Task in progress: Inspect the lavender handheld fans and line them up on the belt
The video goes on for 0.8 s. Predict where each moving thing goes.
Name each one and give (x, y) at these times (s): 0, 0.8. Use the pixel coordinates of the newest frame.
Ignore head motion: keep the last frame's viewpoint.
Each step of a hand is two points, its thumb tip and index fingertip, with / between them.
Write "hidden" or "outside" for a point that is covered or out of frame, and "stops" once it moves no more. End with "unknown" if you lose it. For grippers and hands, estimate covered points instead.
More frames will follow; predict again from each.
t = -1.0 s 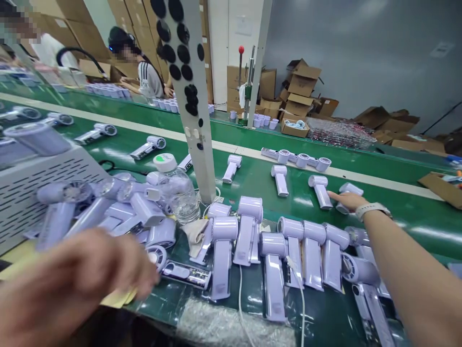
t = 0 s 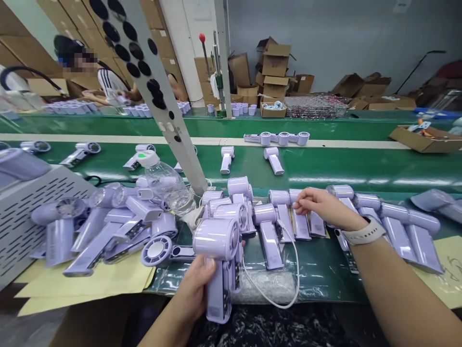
lavender handheld fan: (232, 236) (220, 229)
lavender handheld fan: (217, 262) (203, 258)
left hand: (213, 255)/(229, 245) (183, 264)/(215, 234)
right hand: (301, 192)/(300, 196) (305, 186)/(296, 179)

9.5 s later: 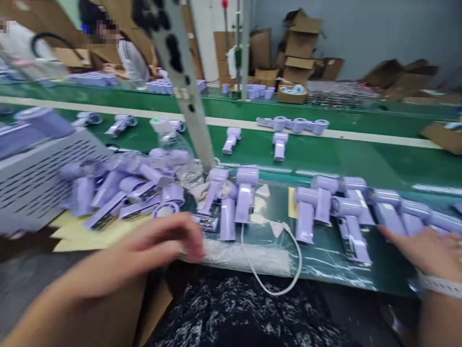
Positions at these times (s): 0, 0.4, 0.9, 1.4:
lavender handheld fan: (305, 212) (309, 197) (305, 186) (297, 187)
lavender handheld fan: (324, 197) (324, 197) (320, 198) (311, 196)
lavender fan with exposed circuit board: (352, 227) (352, 227) (352, 227) (321, 217)
lavender handheld fan: (444, 227) outside outside outside
left hand: (178, 227)/(190, 245) (314, 219)/(310, 209) (314, 217)/(304, 198) (332, 228)/(295, 195)
right hand: (383, 219)/(417, 220) (396, 235)/(438, 240) (393, 239)/(406, 236) unknown

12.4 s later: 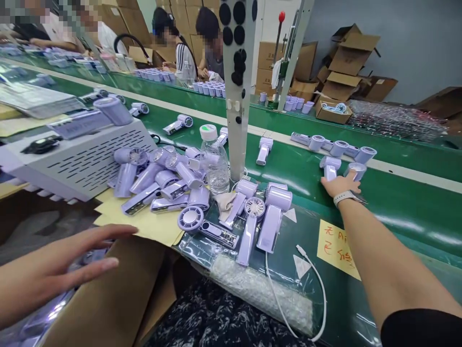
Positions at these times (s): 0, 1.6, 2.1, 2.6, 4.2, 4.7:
pair of lavender handheld fans: (342, 173) (22, 315) hidden hidden hidden hidden
lavender fan with round grille: (250, 228) (250, 228) (250, 228) (250, 228) (86, 252) hidden

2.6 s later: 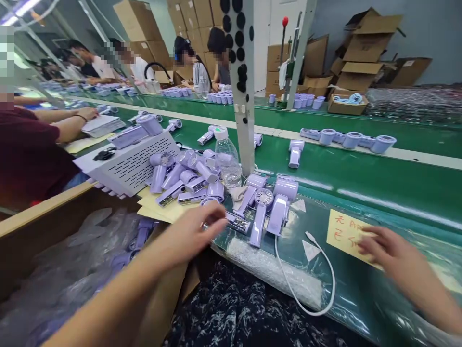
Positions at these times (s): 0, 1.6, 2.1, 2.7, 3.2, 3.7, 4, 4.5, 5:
lavender fan with round grille: (261, 214) (132, 235) hidden hidden hidden hidden hidden hidden hidden
lavender fan with exposed circuit board: (282, 202) (282, 202) (282, 202) (293, 191) (282, 208) (256, 190) (251, 194) (240, 202) (240, 205)
lavender fan with exposed circuit board: hidden hidden (309, 173) (312, 185) (293, 217) (275, 189) (272, 189) (263, 195) (259, 193)
white charging cable: (328, 305) (328, 305) (328, 305) (328, 305) (324, 292) (305, 296) (279, 285) (268, 287) (261, 286)
left hand: (224, 224)/(223, 222) (127, 241)/(123, 242) unknown

